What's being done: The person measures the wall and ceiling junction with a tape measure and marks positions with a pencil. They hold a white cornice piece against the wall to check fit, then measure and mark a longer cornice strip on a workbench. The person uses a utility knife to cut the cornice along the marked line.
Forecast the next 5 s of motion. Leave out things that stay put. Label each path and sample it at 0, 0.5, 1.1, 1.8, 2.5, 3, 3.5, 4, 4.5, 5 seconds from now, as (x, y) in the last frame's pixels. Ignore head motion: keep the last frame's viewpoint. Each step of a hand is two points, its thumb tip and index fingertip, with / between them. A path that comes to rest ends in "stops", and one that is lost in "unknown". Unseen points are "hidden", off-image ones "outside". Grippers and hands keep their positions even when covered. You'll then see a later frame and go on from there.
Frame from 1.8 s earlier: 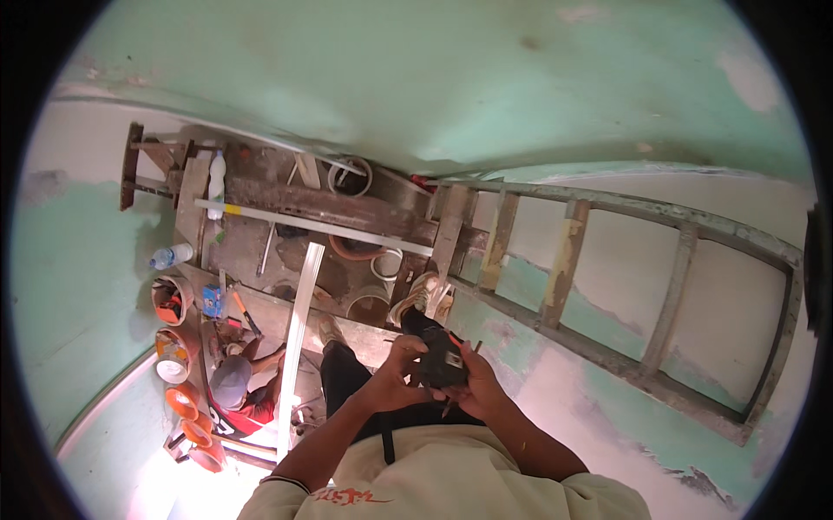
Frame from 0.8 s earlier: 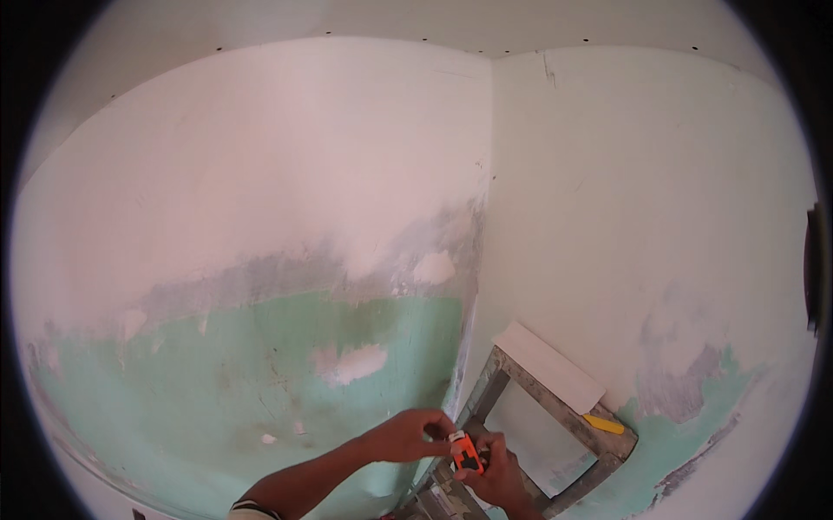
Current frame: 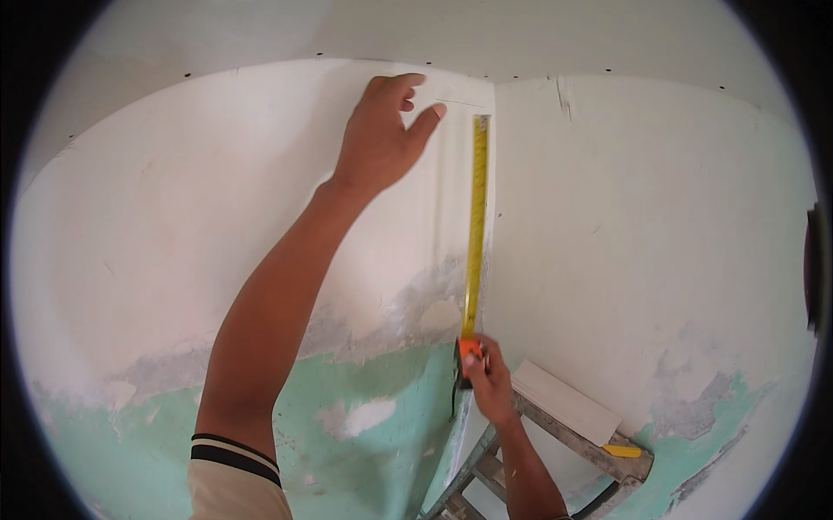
orange and black tape measure: (470, 359) (476, 291) (475, 287) (504, 299) (510, 299) (613, 295) (696, 112) (676, 78) (685, 80) (649, 216)
left hand: (436, 108)/(421, 92) (467, 187)/(488, 159) (472, 191)/(489, 157) (533, 186)/(519, 145) (530, 172)/(512, 133) (508, 139)/(490, 109) (506, 111)/(478, 77) (511, 95)/(499, 84) (515, 88)/(507, 81) (521, 110)/(513, 91)
right hand: (465, 357)/(470, 340) (471, 283)/(479, 274) (469, 279)/(479, 272) (495, 293)/(512, 284) (503, 294)/(519, 285) (601, 303)/(627, 272) (719, 121)/(716, 66) (698, 75)/(711, 47) (699, 75)/(715, 47) (651, 223)/(664, 200)

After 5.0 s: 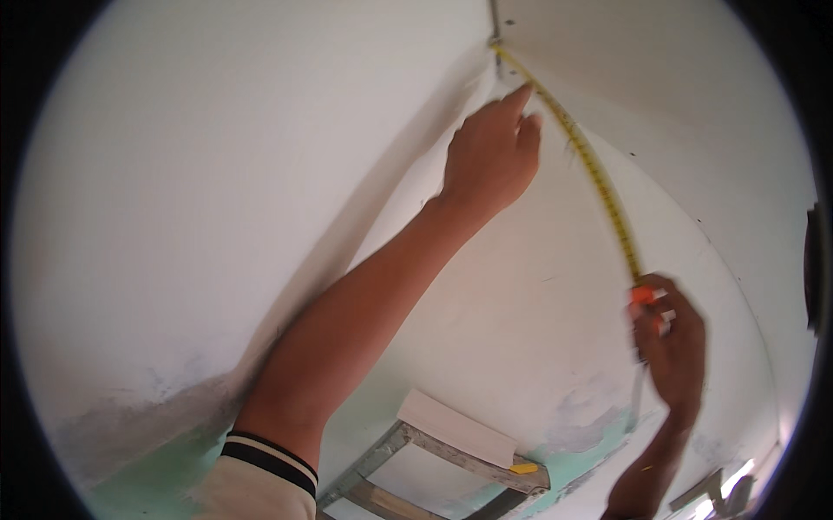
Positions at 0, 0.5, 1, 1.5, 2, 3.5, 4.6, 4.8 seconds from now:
orange and black tape measure: (644, 309) (548, 330) (619, 339) (478, 306) (451, 283) (469, 292) (481, 297) (484, 297)
wooden pencil: hidden hidden hidden hidden (554, 327) (589, 132) (577, 118) (573, 119)
left hand: (538, 125)/(526, 95) (504, 135)/(505, 127) (528, 136)/(535, 139) (516, 209)/(511, 212) (508, 200)/(501, 201) (512, 200)/(528, 158) stops
right hand: (634, 310)/(643, 289) (531, 327)/(553, 310) (595, 342)/(619, 322) (490, 283)/(490, 287) (572, 280)/(542, 273) (555, 134)/(548, 131) (544, 131)/(549, 132) (543, 133)/(548, 134)

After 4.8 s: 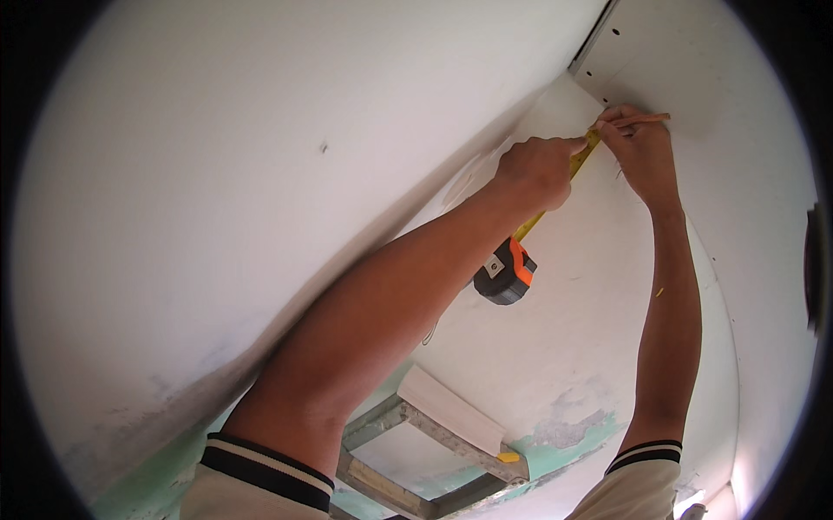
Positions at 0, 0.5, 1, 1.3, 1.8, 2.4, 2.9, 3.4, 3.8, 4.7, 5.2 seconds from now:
orange and black tape measure: (505, 272) (500, 270) (503, 271) (501, 271) (503, 271) (494, 285) (554, 325) (542, 319) stops
wooden pencil: (634, 121) (633, 122) (633, 124) (633, 123) (632, 123) (703, 207) (714, 234) (702, 219) (696, 203) (683, 188) (683, 188)
left hand: (555, 177)/(578, 146) (557, 178)/(579, 147) (549, 180)/(579, 147) (556, 178)/(579, 146) (557, 178)/(579, 148) (571, 209)/(596, 176) (608, 236)/(629, 204) (608, 237)/(624, 203) (598, 232)/(623, 198) stops
right hand: (604, 124)/(605, 127) (604, 124)/(604, 125) (605, 125)/(604, 125) (604, 125)/(603, 125) (604, 124)/(603, 124) (676, 193)/(673, 190) (690, 218)/(687, 213) (676, 203)/(673, 199) (666, 190)/(662, 188) (654, 187)/(652, 185) (655, 187)/(653, 188)

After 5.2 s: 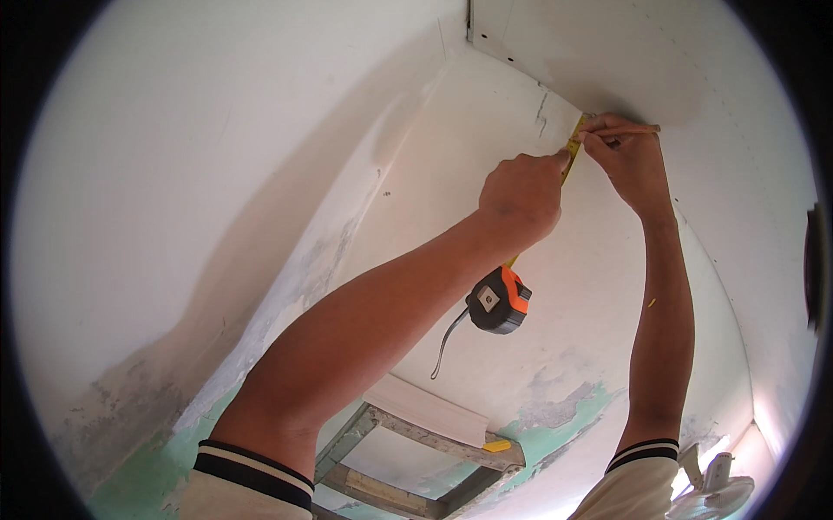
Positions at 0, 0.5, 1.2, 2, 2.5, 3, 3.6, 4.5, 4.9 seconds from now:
orange and black tape measure: (498, 300) (502, 301) (501, 301) (454, 344) (449, 364) (388, 374) (457, 404) (435, 402) (474, 417)
wooden pencil: (621, 130) (622, 132) (619, 130) (543, 404) (448, 438) (439, 446) (637, 432) (620, 445) (568, 436)
short white cornice piece: (428, 409) (428, 409) (428, 409) (428, 409) (427, 407) (427, 404) (600, 367) (583, 378) (542, 369)
left hand: (533, 199)/(556, 159) (536, 199)/(557, 160) (536, 198)/(560, 158) (517, 229)/(511, 223) (522, 215)/(507, 195) (457, 196)/(450, 171) (486, 288)/(479, 275) (451, 412)/(423, 381) (476, 433)/(484, 393)
right hand: (587, 136)/(587, 138) (589, 137)/(588, 138) (589, 137)/(586, 137) (530, 402)/(533, 396) (458, 444)/(457, 422) (459, 433)/(446, 418) (597, 415)/(611, 400) (577, 429)/(595, 409) (585, 383)/(589, 379)

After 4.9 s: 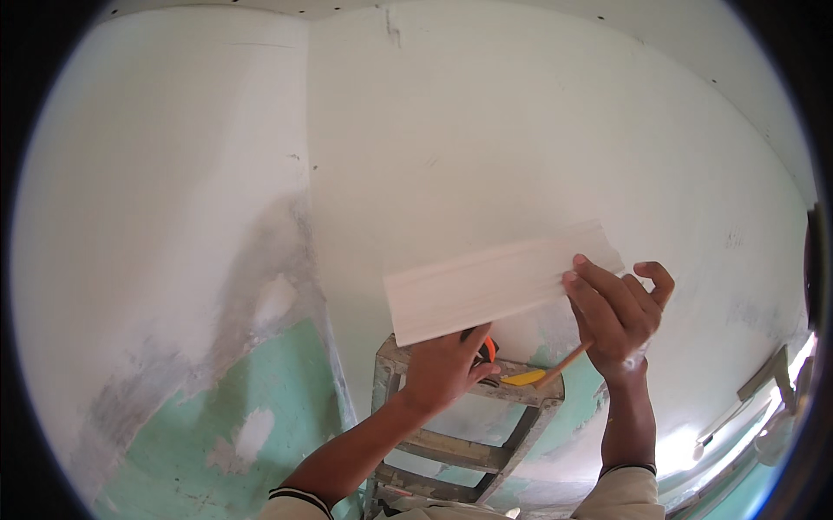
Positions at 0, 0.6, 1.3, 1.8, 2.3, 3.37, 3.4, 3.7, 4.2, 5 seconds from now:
wooden pencil: (568, 361) (562, 325) (517, 200) (463, 71) (451, 67) (504, 50) (504, 50) (502, 52) stops
short white cornice piece: (501, 281) (504, 217) (455, 105) (410, 22) (400, 19) stops
left hand: (495, 368)/(490, 322) (479, 354)/(466, 307) (366, 110)/(370, 107) (343, 49)/(322, 46) (399, 61)/(390, 28) (386, 60)/(373, 29) stops
right hand: (579, 287)/(579, 281) (572, 252)/(570, 244) (531, 143)/(506, 129) (473, 46)/(455, 20) (466, 39)/(452, 16) (486, 34)/(503, 9) (486, 34)/(503, 9) (486, 34)/(501, 7) stops

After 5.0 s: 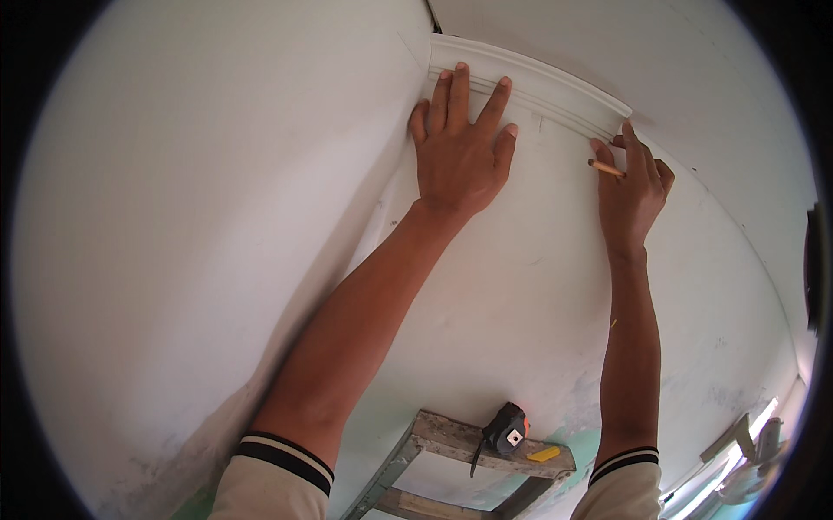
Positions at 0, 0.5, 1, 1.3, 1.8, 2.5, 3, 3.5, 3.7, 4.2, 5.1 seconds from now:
wooden pencil: (608, 169) (613, 167) (617, 166) (616, 166) (615, 164) (610, 166) (608, 166) (660, 212) (614, 178) (501, 100) (490, 90)
left hand: (510, 129)/(504, 86) (509, 130)/(505, 87) (510, 130)/(504, 88) (510, 131)/(504, 86) (513, 129)/(514, 91) (534, 144)/(529, 101) (551, 150)/(557, 112) (553, 151)/(557, 113) (549, 151)/(553, 114) (542, 161)/(530, 103) (538, 161)/(526, 105)
right hand: (598, 142)/(621, 124) (602, 142)/(624, 125) (604, 142)/(625, 125) (603, 143)/(624, 124) (603, 142)/(623, 124) (602, 141)/(623, 124) (602, 142)/(623, 125) (642, 161)/(647, 136) (572, 137)/(584, 140) (490, 101)/(492, 84) (484, 92)/(482, 75)

